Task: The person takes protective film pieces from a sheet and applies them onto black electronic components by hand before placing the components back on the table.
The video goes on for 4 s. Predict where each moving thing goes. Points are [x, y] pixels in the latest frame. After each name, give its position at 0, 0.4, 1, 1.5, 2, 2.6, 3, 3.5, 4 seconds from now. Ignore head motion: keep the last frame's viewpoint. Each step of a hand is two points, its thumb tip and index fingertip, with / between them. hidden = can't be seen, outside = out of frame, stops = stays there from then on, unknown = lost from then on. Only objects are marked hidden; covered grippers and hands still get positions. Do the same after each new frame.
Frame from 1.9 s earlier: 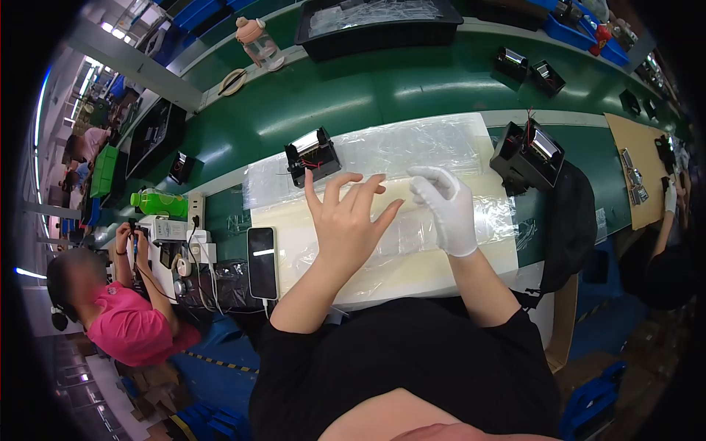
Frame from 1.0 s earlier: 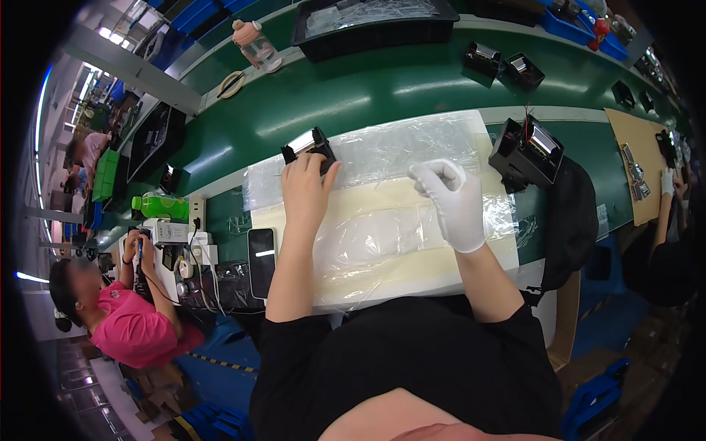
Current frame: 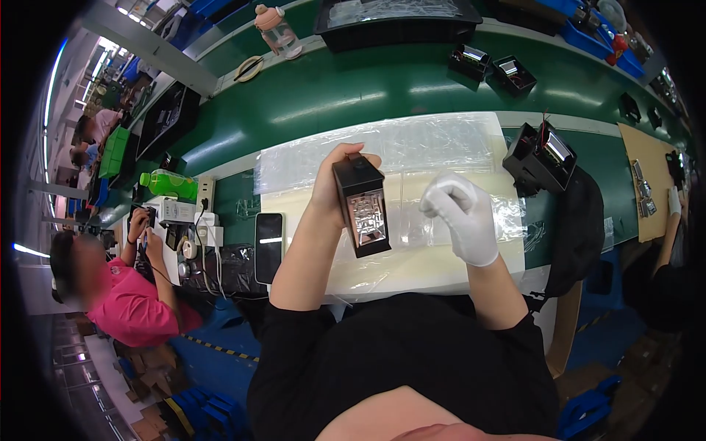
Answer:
black electronic housing: [362, 205] [368, 210] [393, 193] [355, 137] [294, 116] stops
clear plastic film sheet: [399, 245] [399, 245] [399, 245] [399, 245] [399, 245] [407, 227] stops
left hand: [359, 145]/[372, 167] [359, 155]/[373, 178] [371, 154]/[389, 165] [311, 110]/[330, 111] [392, 196]/[385, 194] [373, 218]/[368, 234] [371, 218]/[364, 232] stops
right hand: [416, 204]/[415, 209] [414, 215]/[414, 218] [399, 207]/[417, 217] [454, 192]/[453, 202] [452, 206]/[460, 216] [455, 216]/[461, 221] [474, 222]/[476, 230] [469, 207]/[475, 213] [476, 220]/[481, 221]

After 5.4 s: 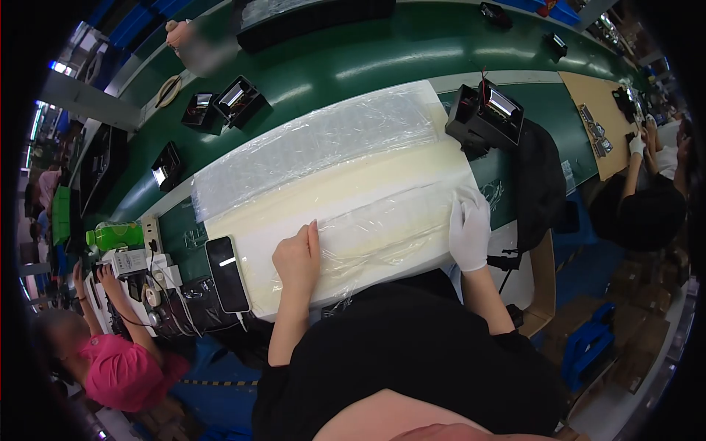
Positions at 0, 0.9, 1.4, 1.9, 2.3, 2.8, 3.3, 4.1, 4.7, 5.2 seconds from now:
black electronic housing: [239, 101] [239, 101] [239, 101] [186, 140] [180, 161] [244, 191] stops
clear plastic film sheet: [381, 232] [354, 233] [357, 237] [326, 233] [325, 238] [344, 231] [383, 232] [397, 224] [357, 232] [357, 232]
left hand: [313, 226]/[310, 239] [306, 219]/[301, 232] [307, 218]/[303, 224] [179, 145]/[168, 143] [167, 166]/[164, 155] [219, 182]/[223, 169] [454, 182]/[456, 176] [444, 170]/[445, 175] [530, 308]/[557, 303] [360, 421]/[379, 431]
right hand: [455, 206]/[457, 202] [427, 233]/[433, 220] [436, 236]/[441, 220] [424, 237]/[426, 221] [429, 241]/[419, 217] [443, 220]/[431, 210] [457, 219]/[453, 211] [464, 236]/[464, 233] [478, 242]/[484, 216] [448, 240]/[447, 219]

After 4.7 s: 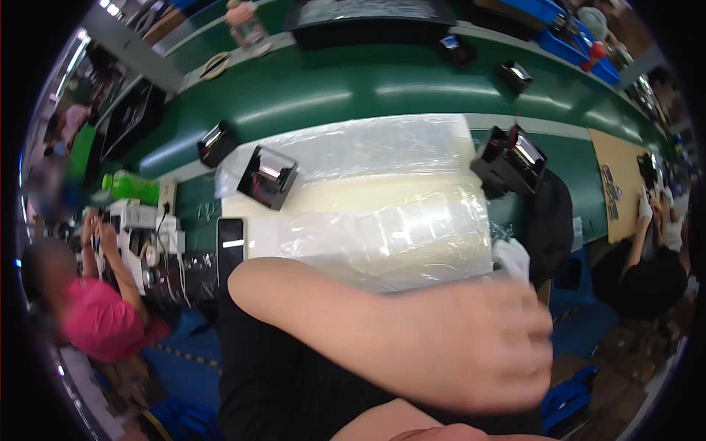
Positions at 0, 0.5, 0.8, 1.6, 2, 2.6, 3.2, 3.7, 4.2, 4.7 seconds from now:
black electronic housing: [217, 144] [217, 144] [205, 145] [207, 187] stops
black electronic housing: [457, 50] [457, 50] [457, 50] [457, 50] [457, 50] [406, 62] [406, 37] [589, 91] [576, 155] [560, 156]
black electronic housing: [514, 76] [514, 76] [514, 76] [514, 76] [514, 76] [460, 77] [541, 106] [599, 140] hidden hidden
left hand: [515, 340]/[540, 340] [340, 406]/[357, 416] [214, 164]/[212, 146] [208, 201]/[205, 183] [263, 222]/[261, 200] [240, 375]/[250, 374] [237, 390]/[266, 394] [273, 415]/[316, 420] [293, 258]/[292, 250] [266, 283]/[275, 277]
right hand: [479, 276]/[490, 252] [451, 268]/[455, 247] [445, 263]/[443, 241] [425, 222]/[412, 195] [402, 95]/[410, 71] [426, 78]/[423, 60] [430, 48]/[428, 38] [600, 103]/[602, 92] [587, 171]/[591, 165] [583, 161]/[590, 163]

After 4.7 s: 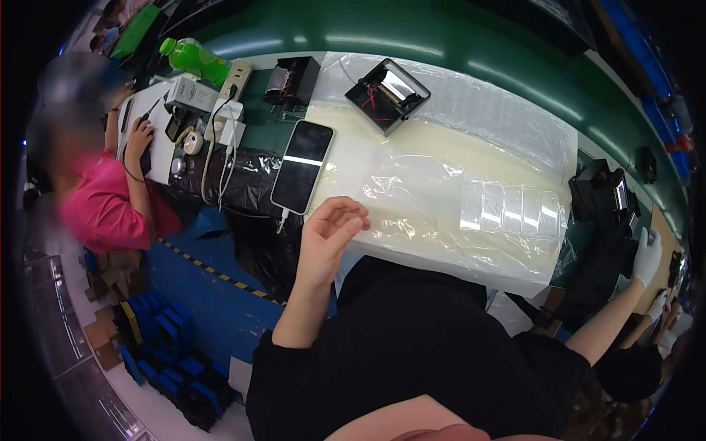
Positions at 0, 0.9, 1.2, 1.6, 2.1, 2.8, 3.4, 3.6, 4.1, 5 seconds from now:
black electronic housing: [387, 96] [387, 96] [387, 96] [387, 96] [387, 96] [387, 96] [387, 96] [387, 96] [389, 88] [426, 160]
small clear protective piece: hidden hidden hidden [478, 206] [478, 206] [479, 212] [493, 206] [542, 200] [523, 185] [469, 202]
left hand: [352, 214]/[363, 209] [303, 251]/[309, 254] [523, 378]/[520, 374] [458, 366]/[468, 386] [457, 254]/[467, 232] [449, 243]/[452, 237] [440, 227]/[433, 206] [440, 231]/[435, 207] [399, 124]/[399, 103] [391, 102]/[400, 94]
right hand: [646, 228]/[649, 233] [532, 226]/[534, 212] [499, 224]/[500, 214] [501, 223]/[502, 213] [508, 233]/[507, 221] [466, 235]/[474, 193] [499, 217]/[504, 198] [560, 212]/[557, 201] [530, 199]/[522, 175] [474, 222]/[476, 212]

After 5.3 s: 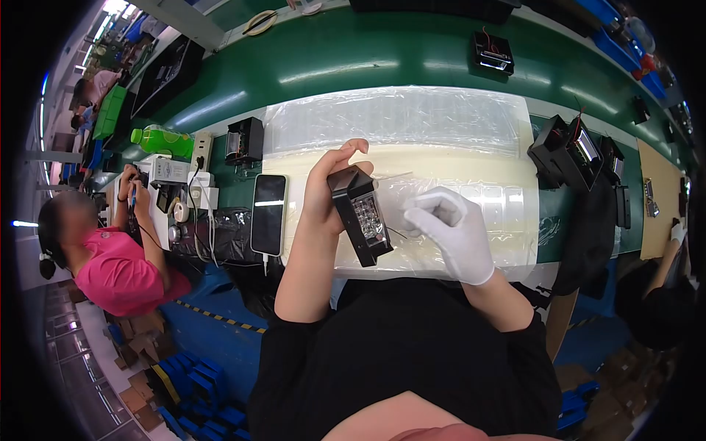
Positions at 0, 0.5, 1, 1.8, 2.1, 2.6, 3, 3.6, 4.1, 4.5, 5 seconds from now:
black electronic housing: [360, 215] [379, 205] [193, 96] stops
black electronic housing: [492, 53] [492, 53] [492, 53] [492, 53] [492, 53] [492, 53] [492, 53] [492, 53] [492, 53] [312, 55] [294, 52]
small clear protective piece: hidden hidden [452, 205] [444, 211] [438, 213] [434, 213] [433, 216] [434, 219] [462, 224] [473, 224] [478, 222]
left hand: [348, 153]/[363, 150] [358, 144]/[364, 138] [420, 95]/[401, 85] [410, 232]/[415, 229] [401, 234]/[409, 230] [400, 238]/[405, 233] [407, 214]/[399, 212] [416, 208]/[415, 200] [369, 176]/[375, 168] [317, 73]/[274, 57] [303, 64]/[261, 53]
right hand: [413, 215]/[410, 210] [414, 224]/[407, 209] [462, 221]/[456, 199] [438, 236]/[444, 196] [435, 235]/[439, 191] [428, 240]/[432, 190] [426, 242]/[431, 188] [434, 246]/[435, 215] [473, 220]/[472, 216] [485, 232]/[478, 217] [493, 227]/[481, 211]

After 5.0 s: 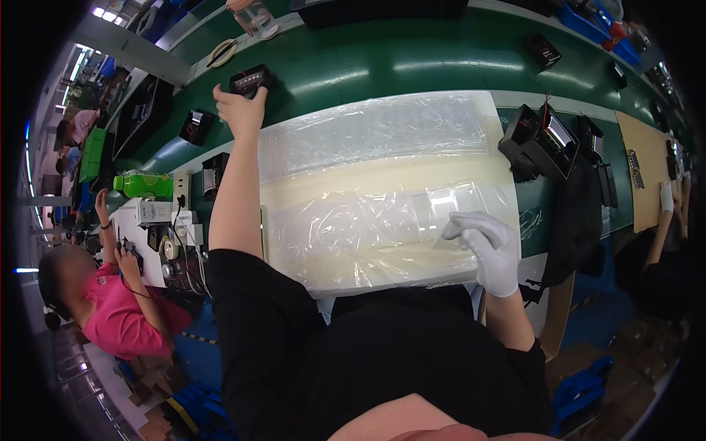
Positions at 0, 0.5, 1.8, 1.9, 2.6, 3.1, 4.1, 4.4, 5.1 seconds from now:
black electronic housing: [252, 84] [273, 77] [356, 215] [361, 215] [334, 71] [274, 73] stops
black electronic housing: [542, 51] [542, 51] [542, 51] [542, 51] [542, 51] [542, 51] [542, 51] [542, 51] [386, 53]
small clear protective piece: [445, 234] [443, 220] [399, 212] [399, 213] hidden hidden hidden hidden hidden
small clear protective piece: hidden hidden hidden hidden [429, 219] [436, 216] [435, 247] [476, 269] [497, 247]
left hand: [265, 92]/[223, 87] [251, 97]/[260, 74] [345, 145]/[362, 171] [347, 147]/[366, 171] [339, 70]/[322, 65] [420, 193]/[412, 206] [417, 197]/[417, 208] [417, 180]/[416, 186] [358, 64]/[361, 60]
right hand: [462, 236]/[447, 221] [466, 222]/[453, 205] [408, 211]/[402, 216] [410, 209]/[405, 215] [447, 215]/[442, 199] [435, 240]/[432, 195] [444, 265]/[440, 259] [479, 278]/[479, 269] [494, 246]/[496, 233]

